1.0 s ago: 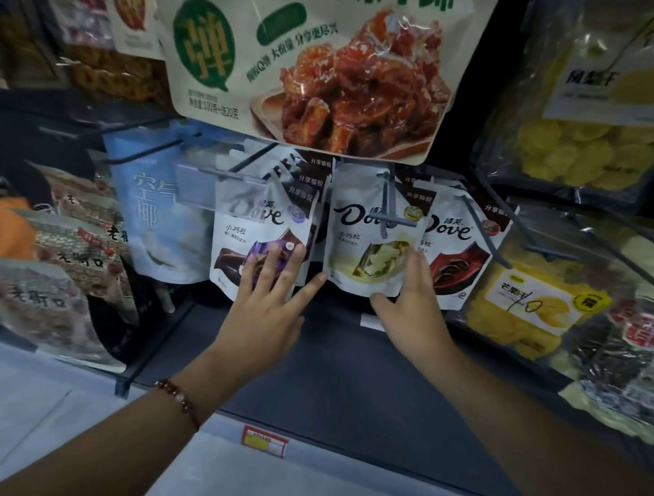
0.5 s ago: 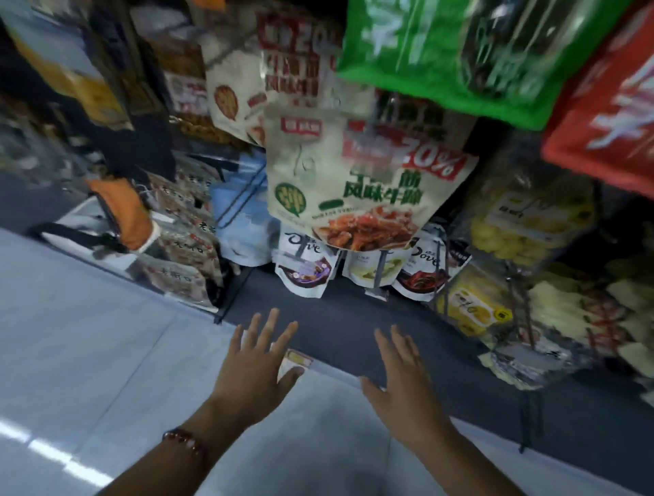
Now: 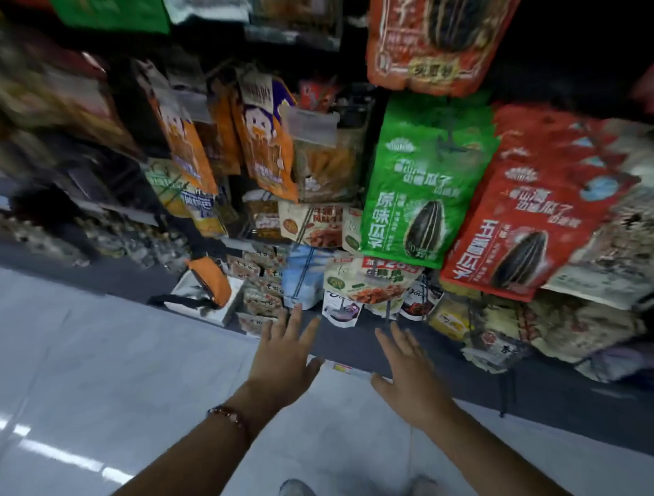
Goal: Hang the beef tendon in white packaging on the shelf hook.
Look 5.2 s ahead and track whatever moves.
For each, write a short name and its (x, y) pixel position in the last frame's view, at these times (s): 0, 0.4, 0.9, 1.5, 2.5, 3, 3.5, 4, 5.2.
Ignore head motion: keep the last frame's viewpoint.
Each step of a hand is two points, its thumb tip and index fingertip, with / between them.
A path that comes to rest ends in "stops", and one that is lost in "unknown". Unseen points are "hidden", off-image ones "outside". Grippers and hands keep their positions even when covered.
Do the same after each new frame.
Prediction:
white beef tendon pouch with green round emblem: (370, 280) (370, 280) (370, 280) (370, 280) (370, 280) (370, 274) (372, 267) (375, 257) (376, 241)
left hand: (321, 353)/(316, 312) (331, 351)/(327, 303) (322, 324)/(328, 282) (331, 328)/(336, 297) (340, 312)/(345, 288) (351, 295)/(349, 271) (345, 276)/(343, 258) (355, 269)/(346, 246) (354, 259)/(348, 245)
right hand: (367, 363)/(377, 320) (364, 381)/(368, 328) (343, 355)/(355, 309) (360, 345)/(367, 311) (363, 315)/(367, 295) (362, 302)/(382, 284) (390, 284)/(412, 274) (391, 273)/(413, 263) (382, 268)/(395, 262)

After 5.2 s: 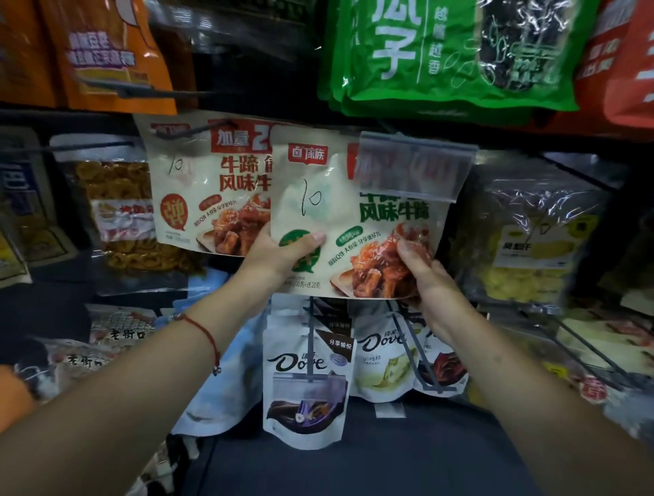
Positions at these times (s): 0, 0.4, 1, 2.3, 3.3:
left hand: (325, 234)/(304, 223) (322, 227)/(297, 231) (237, 242)/(231, 189) (346, 247)/(348, 201) (326, 272)/(292, 218)
right hand: (394, 234)/(402, 250) (399, 234)/(432, 243) (294, 261)/(310, 206) (369, 252)/(380, 201) (397, 265)/(430, 245)

